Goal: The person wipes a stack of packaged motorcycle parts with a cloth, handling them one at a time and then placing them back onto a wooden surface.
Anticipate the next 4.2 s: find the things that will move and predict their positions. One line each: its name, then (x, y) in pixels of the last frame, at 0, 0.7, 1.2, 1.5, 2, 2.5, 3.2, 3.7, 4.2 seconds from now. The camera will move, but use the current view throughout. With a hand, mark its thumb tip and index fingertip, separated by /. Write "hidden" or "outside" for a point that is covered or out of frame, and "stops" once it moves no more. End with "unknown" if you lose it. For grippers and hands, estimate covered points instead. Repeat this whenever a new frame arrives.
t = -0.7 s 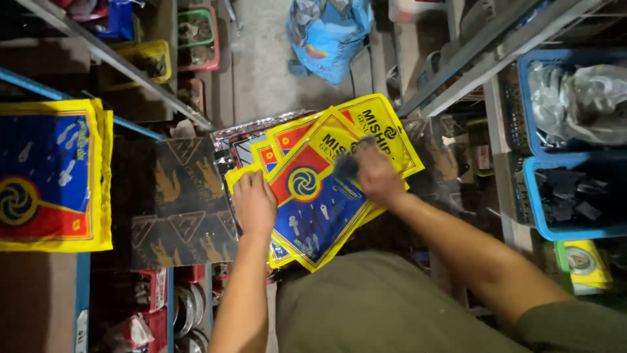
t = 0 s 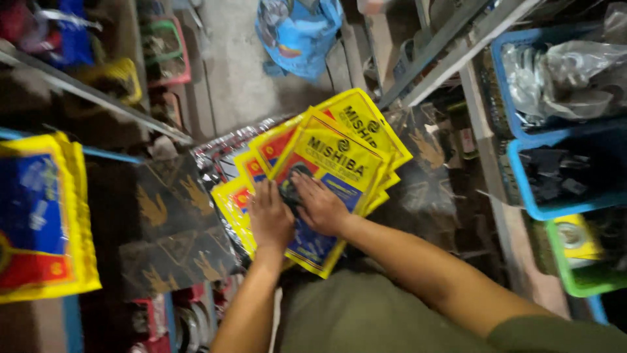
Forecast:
yellow, blue and red Mishiba parts packet: (319, 190) (313, 200) (309, 201) (310, 194) (307, 196) stops
dark grey-blue cloth: (296, 188) (302, 178) (295, 167) (286, 186) (310, 156) (300, 149) (285, 178) (289, 151) (279, 131)
right hand: (297, 208)/(291, 183) (307, 189)/(303, 165) (298, 175)/(296, 150) (288, 191)/(284, 163) (315, 169)/(313, 146) (304, 165)/(307, 138) (293, 187)/(289, 161) (296, 162)/(293, 140) (283, 147)/(284, 124)

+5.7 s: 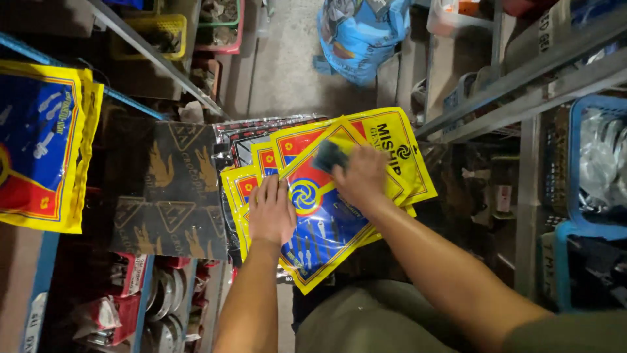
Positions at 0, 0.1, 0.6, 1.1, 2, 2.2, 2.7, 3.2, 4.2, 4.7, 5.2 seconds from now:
yellow, blue and red Mishiba parts packet: (324, 204) (324, 203) (328, 199) (325, 193) (309, 188) (328, 196) (321, 184) (319, 192) (323, 189) (337, 196) (318, 196)
dark grey-blue cloth: (338, 157) (315, 148) (316, 144) (321, 138) (329, 207) (361, 202) (354, 173) (357, 172) (358, 171) (363, 180) (379, 177)
left hand: (288, 198)/(284, 179) (289, 198)/(285, 179) (288, 191)/(277, 172) (317, 258)/(299, 237) (328, 240)/(310, 225) (335, 239)/(321, 223) (335, 237)/(320, 213) (334, 241)/(321, 216) (324, 221)/(322, 215) (309, 208)/(280, 191) (284, 212)/(282, 206)
right hand: (336, 166)/(355, 148) (317, 161)/(331, 140) (311, 166)/(317, 142) (319, 154)/(324, 138) (332, 219)/(320, 203) (358, 212)/(353, 193) (354, 188)/(358, 164) (356, 183)/(357, 161) (350, 188)/(357, 166) (357, 191)/(364, 173) (380, 192)/(379, 165)

